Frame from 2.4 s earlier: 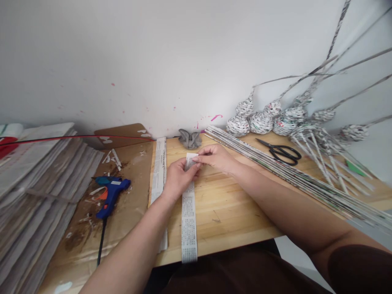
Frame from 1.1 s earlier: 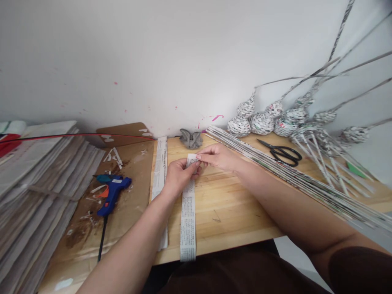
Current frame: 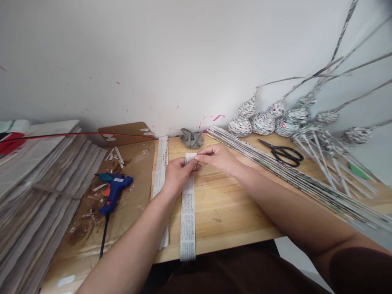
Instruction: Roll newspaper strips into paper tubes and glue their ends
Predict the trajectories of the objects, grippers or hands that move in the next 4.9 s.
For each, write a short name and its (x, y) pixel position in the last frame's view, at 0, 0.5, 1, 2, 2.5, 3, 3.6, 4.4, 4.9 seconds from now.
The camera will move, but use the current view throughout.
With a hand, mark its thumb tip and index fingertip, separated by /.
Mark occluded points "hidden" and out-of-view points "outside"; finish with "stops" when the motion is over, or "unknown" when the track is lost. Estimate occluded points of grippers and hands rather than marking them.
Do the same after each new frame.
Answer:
right hand: (195, 158)/(194, 159) (196, 158)/(195, 159) (196, 159)/(196, 161) (195, 156)/(199, 159) (196, 155)/(194, 159) (196, 153)/(195, 157) (197, 147)/(199, 156) (197, 153)/(194, 156) (194, 154)/(199, 158)

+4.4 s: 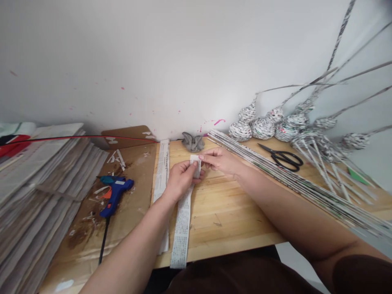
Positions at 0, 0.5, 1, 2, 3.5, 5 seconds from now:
right hand: (198, 157)/(195, 160) (195, 158)/(200, 161) (197, 159)/(195, 161) (198, 157)/(198, 161) (196, 158)/(195, 161) (194, 159)/(203, 163)

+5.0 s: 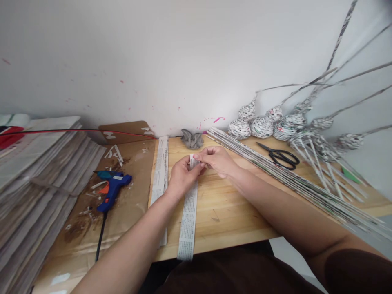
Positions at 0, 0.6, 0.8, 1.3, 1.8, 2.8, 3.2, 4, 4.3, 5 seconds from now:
newspaper strip: (190, 204) (192, 204) (192, 204) (194, 203) (196, 203) (199, 202) stops
right hand: (194, 155)/(202, 159) (194, 157)/(192, 156) (194, 158)/(194, 160) (193, 158)/(200, 161) (194, 159)/(195, 162) (195, 157)/(199, 160) stops

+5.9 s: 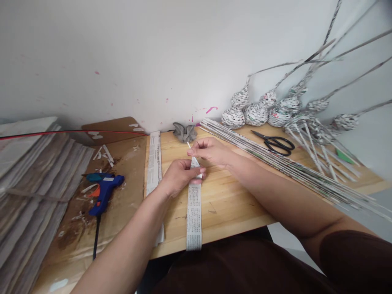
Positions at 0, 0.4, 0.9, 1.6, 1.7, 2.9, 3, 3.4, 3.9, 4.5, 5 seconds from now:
newspaper strip: (194, 196) (193, 197) (192, 195) (191, 195) (191, 195) (191, 196) (191, 196) (191, 196) (189, 195) stops
left hand: (207, 170)/(205, 171) (205, 167)/(202, 161) (205, 165)/(203, 167) (205, 165)/(204, 170) (205, 166)/(205, 170) (207, 167)/(208, 170) (207, 167)/(207, 171) (208, 167)/(208, 173) (207, 165)/(207, 171) (206, 166)/(206, 170) (202, 162)/(203, 167)
right hand: (187, 152)/(194, 154) (186, 153)/(193, 154) (188, 148)/(196, 150) (188, 151)/(194, 155) (188, 151)/(195, 155) (187, 154)/(195, 155) (188, 154)/(193, 156) (189, 152)/(196, 154) (188, 152)/(193, 156) (188, 150)/(197, 153) (185, 140)/(188, 132)

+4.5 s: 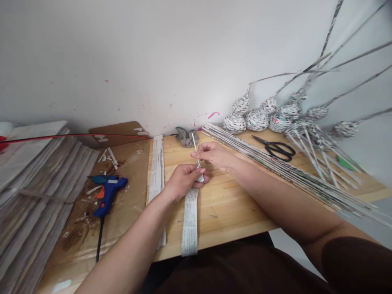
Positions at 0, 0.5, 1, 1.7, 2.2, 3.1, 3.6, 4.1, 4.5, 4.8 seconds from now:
left hand: (209, 170)/(208, 174) (204, 166)/(206, 171) (199, 163)/(201, 168) (206, 171)/(206, 177) (207, 170)/(208, 174) (209, 171)/(207, 177) stops
right hand: (191, 155)/(200, 157) (188, 144)/(191, 137) (182, 135)/(189, 135) (191, 153)/(192, 158) (192, 158)/(191, 163) (192, 156)/(196, 160) (192, 156)/(197, 159) (192, 157)/(193, 160) (191, 157)/(195, 160) (192, 158)/(192, 162)

